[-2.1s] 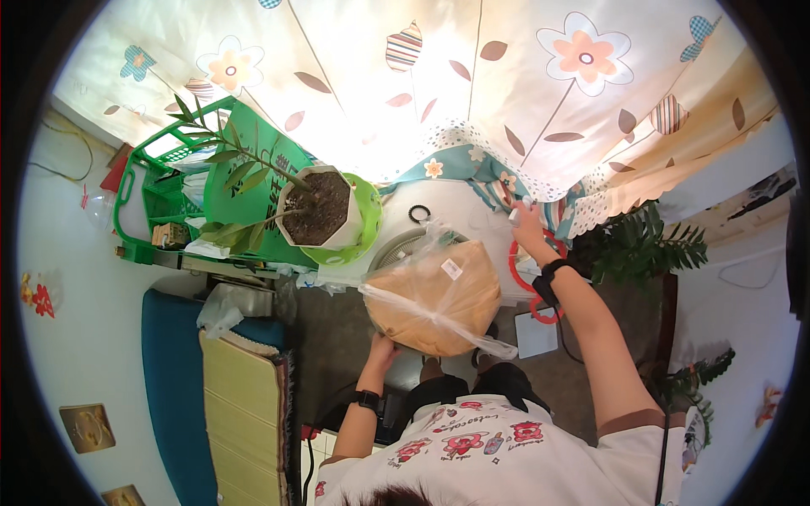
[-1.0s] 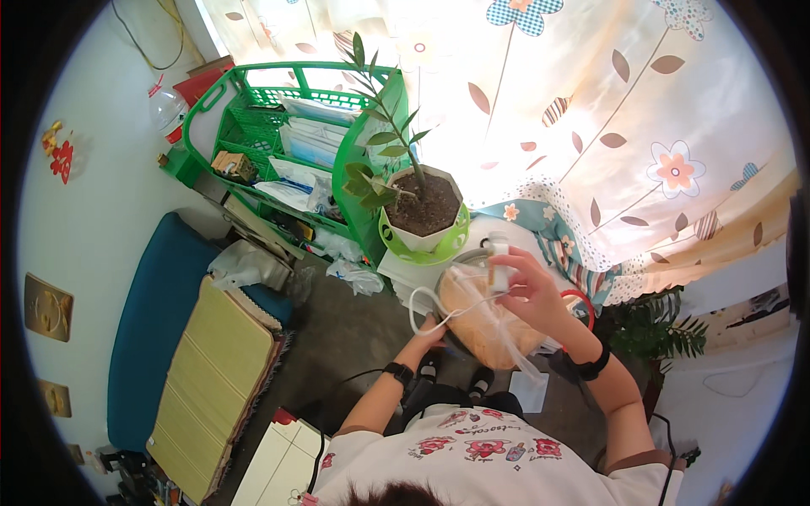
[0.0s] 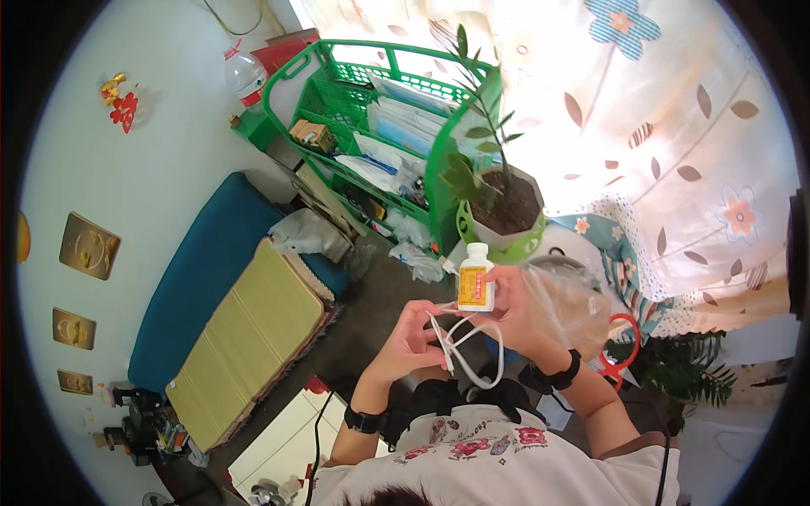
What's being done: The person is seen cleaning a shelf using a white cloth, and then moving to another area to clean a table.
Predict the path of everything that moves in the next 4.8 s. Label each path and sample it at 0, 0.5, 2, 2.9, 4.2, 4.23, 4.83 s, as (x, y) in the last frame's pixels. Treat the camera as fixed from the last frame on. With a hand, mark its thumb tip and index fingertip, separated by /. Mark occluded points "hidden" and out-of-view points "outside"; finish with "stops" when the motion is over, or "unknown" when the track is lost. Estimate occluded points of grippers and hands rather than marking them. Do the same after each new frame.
small white bottle with yellow label: (476, 280) (342, 192) (367, 114) stops
white charging cable: (466, 349) (338, 252) (300, 188) (339, 113) stops
left hand: (448, 350)/(439, 314) (320, 219)/(322, 219) (280, 164)/(283, 161) (322, 117)/(318, 102) (504, 311)/(501, 312) (504, 310)/(502, 311) (494, 321)/(497, 315)
right hand: (468, 317)/(483, 280) (342, 225)/(347, 183) (279, 182)/(281, 160) (354, 117)/(354, 100) (556, 384)/(554, 373) (564, 381)/(561, 370) (621, 303)/(617, 297)

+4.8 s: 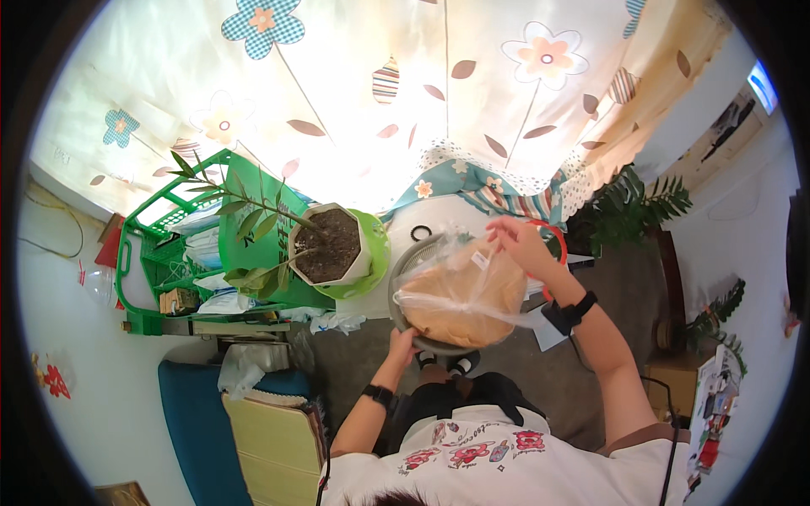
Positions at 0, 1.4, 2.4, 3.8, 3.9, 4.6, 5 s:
grey-green basin with bagged flatbread: (456, 293) (319, 387) (284, 406) (595, 370) (603, 376) (680, 420) (694, 444)
black coiled hair tie: (420, 234) (408, 279) (191, 297) hidden hidden hidden hidden
left hand: (416, 330)/(416, 321) (305, 419)/(307, 408) (294, 442)/(294, 436) (552, 358)/(554, 347) (562, 359)/(564, 348) (669, 388)/(666, 388) (691, 417)/(688, 417)
right hand: (499, 233)/(491, 230) (430, 277)/(420, 279) (201, 294)/(204, 287) (588, 460)/(587, 456) (591, 457)/(589, 453) (657, 448)/(654, 442) (671, 470)/(669, 465)

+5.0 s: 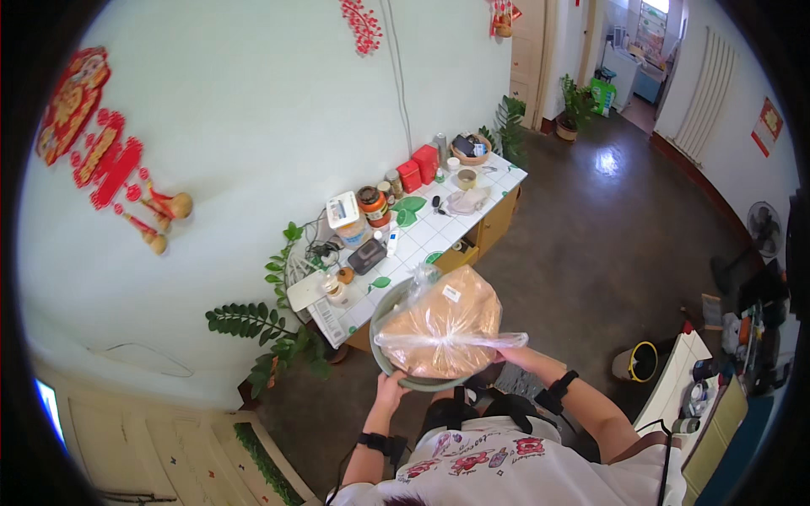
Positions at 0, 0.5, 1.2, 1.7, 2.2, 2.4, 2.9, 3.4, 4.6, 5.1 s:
grey-green basin with bagged flatbread: (437, 329) (432, 255) (427, 281) (420, 261) (435, 230) (435, 230) hidden hidden hidden hidden
white cleaning cloth: (466, 201) (466, 201) (466, 201) (465, 201) (540, 344) (514, 459) outside outside outside outside
left hand: (403, 374)/(405, 366) (405, 281)/(403, 280) (388, 287)/(383, 288) (384, 261)/(376, 258) (469, 246)/(470, 233) (520, 346)/(530, 345) outside outside outside outside
right hand: (493, 342)/(485, 341) (471, 264)/(467, 273) (493, 235)/(489, 219) (474, 226)/(478, 221) (520, 362)/(528, 365) (502, 457)/(510, 461) outside outside outside outside

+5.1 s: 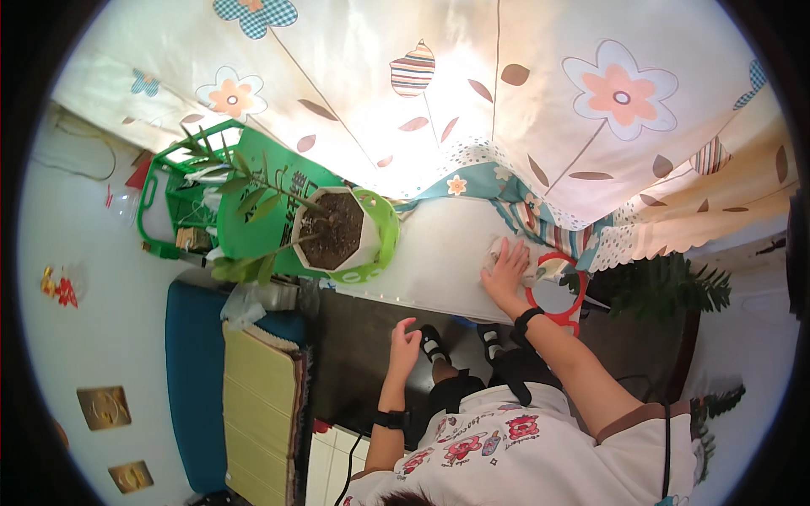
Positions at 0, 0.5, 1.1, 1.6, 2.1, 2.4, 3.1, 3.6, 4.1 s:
white cleaning cloth: (502, 257) (480, 214) (401, 309) (388, 348) (469, 243) (446, 218) (412, 188) (452, 221) (416, 204)
left hand: (417, 332)/(412, 319) (392, 352)/(390, 340) (378, 371)/(373, 360) (354, 408)/(345, 400) (364, 388)/(356, 378) (369, 381)/(362, 369) (375, 379)/(368, 367) (377, 377)/(370, 365) (389, 372)/(384, 358)
right hand: (485, 271)/(507, 239) (482, 218)/(474, 196) (412, 336)/(390, 331) (406, 349)/(385, 336) (470, 245)/(472, 214) (449, 234)/(439, 211) (417, 190)/(407, 180) (439, 225)/(433, 199) (426, 210)/(415, 196)

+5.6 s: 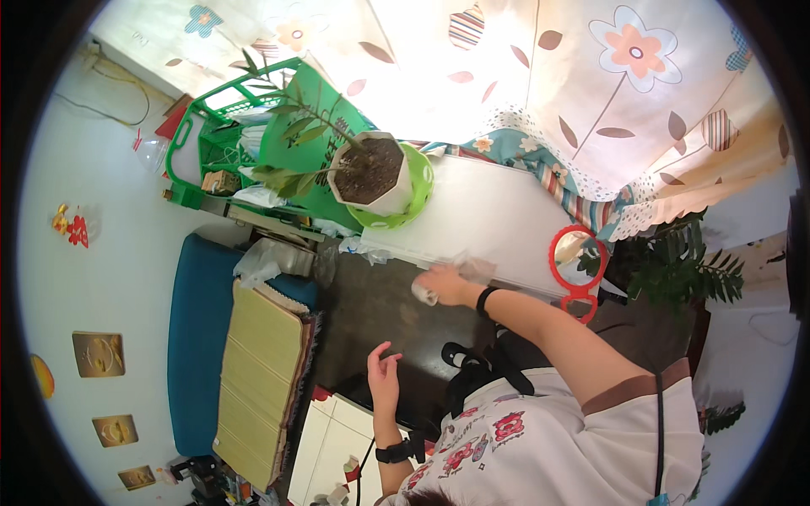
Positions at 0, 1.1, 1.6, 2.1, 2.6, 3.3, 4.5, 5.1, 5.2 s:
white cleaning cloth: (445, 281) (498, 205) (464, 178) (446, 222) (421, 266) (397, 300) (475, 240) (375, 245) (381, 254)
left hand: (394, 359)/(388, 345) (398, 358)/(393, 346) (421, 374)/(414, 362) (411, 371)/(404, 358) (368, 389)/(366, 377) (339, 363)/(337, 351) (387, 349)/(383, 337) (317, 339)/(317, 328) (309, 339)/(310, 330)
right hand: (439, 295)/(418, 283) (502, 206)/(511, 182) (464, 189)/(453, 169) (439, 231)/(423, 214) (411, 289)/(400, 285) (401, 319)/(402, 306) (473, 256)/(472, 229) (369, 260)/(363, 244) (369, 268)/(365, 257)

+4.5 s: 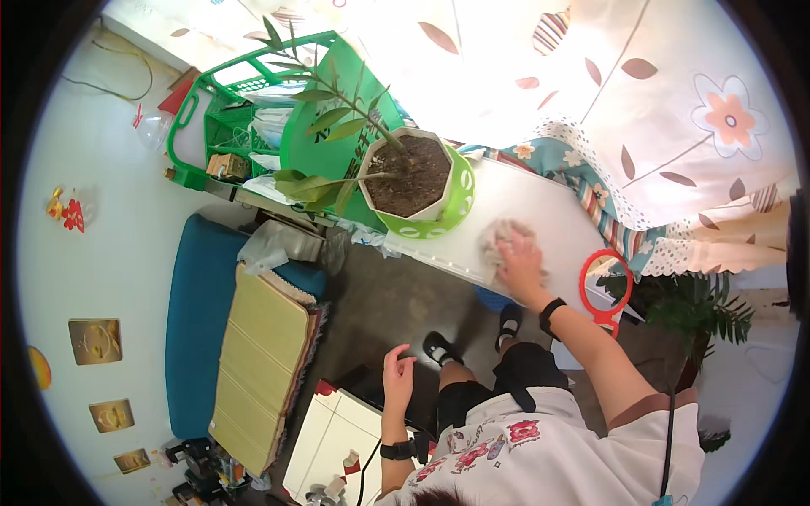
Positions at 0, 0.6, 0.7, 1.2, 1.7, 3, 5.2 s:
grey-green basin with bagged flatbread: hidden hidden hidden hidden outside outside (618, 475)
white cleaning cloth: (506, 250) (399, 245) (403, 254) (396, 324) (547, 437) (640, 468) (505, 480)
left hand: (408, 360)/(405, 347) (331, 343)/(332, 331) (323, 342)/(324, 332) (378, 326)/(381, 307) (538, 430)/(557, 422) (652, 466)/(652, 460) (506, 478)/(499, 471)
right hand: (502, 266)/(504, 238) (391, 260)/(385, 242) (389, 268)/(385, 256) (399, 343)/(389, 322) (540, 441)/(560, 433) outside (595, 486)/(597, 480)

